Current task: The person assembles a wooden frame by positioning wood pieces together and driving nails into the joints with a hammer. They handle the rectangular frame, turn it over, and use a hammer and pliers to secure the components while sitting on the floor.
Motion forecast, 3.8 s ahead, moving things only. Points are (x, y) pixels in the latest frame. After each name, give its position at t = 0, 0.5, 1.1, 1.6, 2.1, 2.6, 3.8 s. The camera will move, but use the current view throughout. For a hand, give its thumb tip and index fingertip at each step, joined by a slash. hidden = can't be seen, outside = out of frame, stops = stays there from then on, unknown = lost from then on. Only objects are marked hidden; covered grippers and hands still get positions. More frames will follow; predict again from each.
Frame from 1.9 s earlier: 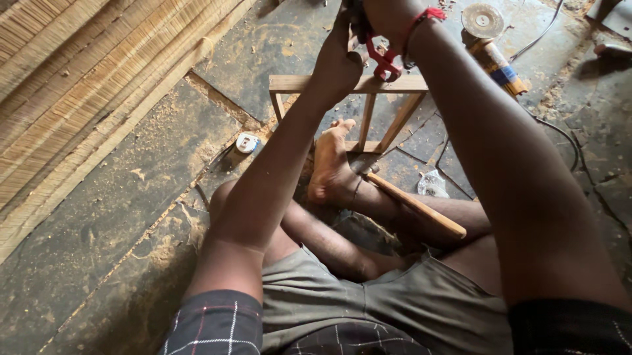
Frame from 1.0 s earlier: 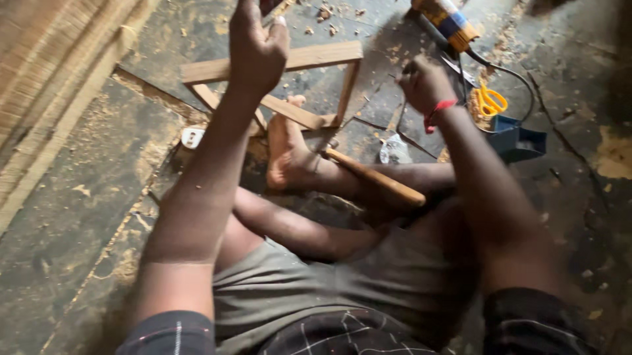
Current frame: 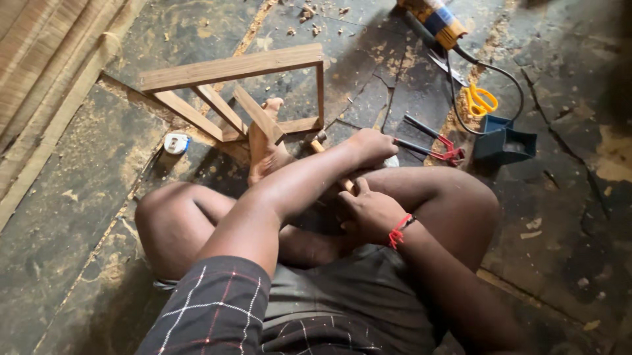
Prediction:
wooden-handled hammer: (341, 176) (345, 176) (346, 172) (352, 171) (420, 125) (380, 76) (341, 92)
rectangular wooden frame: (242, 91) (242, 91) (242, 91) (242, 91) (242, 91) (242, 91) (228, 94)
left hand: (384, 156)/(384, 154) (385, 157)/(384, 156) (388, 146)/(398, 136) (307, 163)/(315, 161) (238, 26)/(246, 24) (246, 33)/(249, 27) (254, 56)/(254, 52)
right hand: (347, 228)/(347, 205) (349, 232)/(340, 206) (349, 231)/(348, 206) (364, 201)/(354, 187) (396, 209)/(410, 165) (379, 148)/(365, 97) (357, 167)/(345, 119)

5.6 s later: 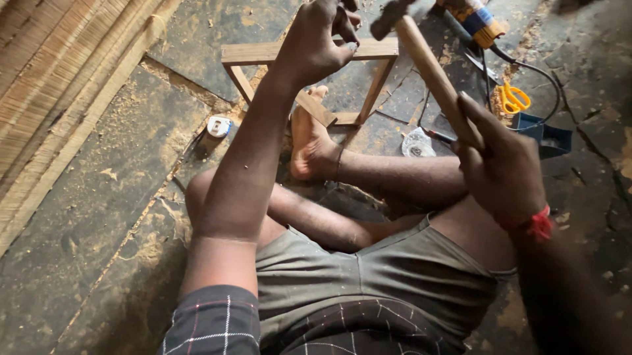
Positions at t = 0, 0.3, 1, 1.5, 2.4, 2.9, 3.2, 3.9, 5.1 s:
wooden-handled hammer: (436, 79) (445, 131) (413, 168) (411, 164) (394, 155) stops
rectangular wooden frame: (310, 77) (307, 82) (307, 82) (307, 82) (299, 80) (295, 78) (298, 79) (309, 80) (319, 90)
short wooden slat: (314, 107) (314, 107) (299, 93) (334, 120) (333, 83) (330, 86) (335, 84) (330, 73) hidden
right hand: (461, 146)/(463, 100) (445, 181)/(449, 151) (427, 179)/(421, 166) (421, 184)/(416, 171) (338, 90)/(352, 25) (330, 77)/(338, 39) (335, 65)/(342, 42) (369, 77)/(398, 45) (333, 120)/(336, 115)

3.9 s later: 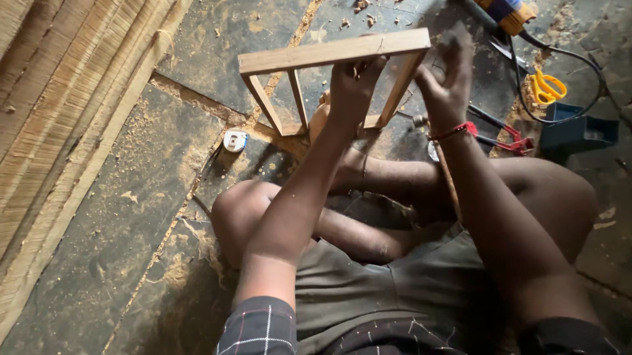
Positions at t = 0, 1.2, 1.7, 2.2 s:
left hand: (382, 61)/(379, 47) (394, 65)/(385, 47) (389, 62)/(380, 42) (389, 62)/(381, 48)
right hand: (402, 75)/(435, 37) (356, 115)/(358, 109) (355, 117)/(357, 109) (358, 119)/(363, 114)

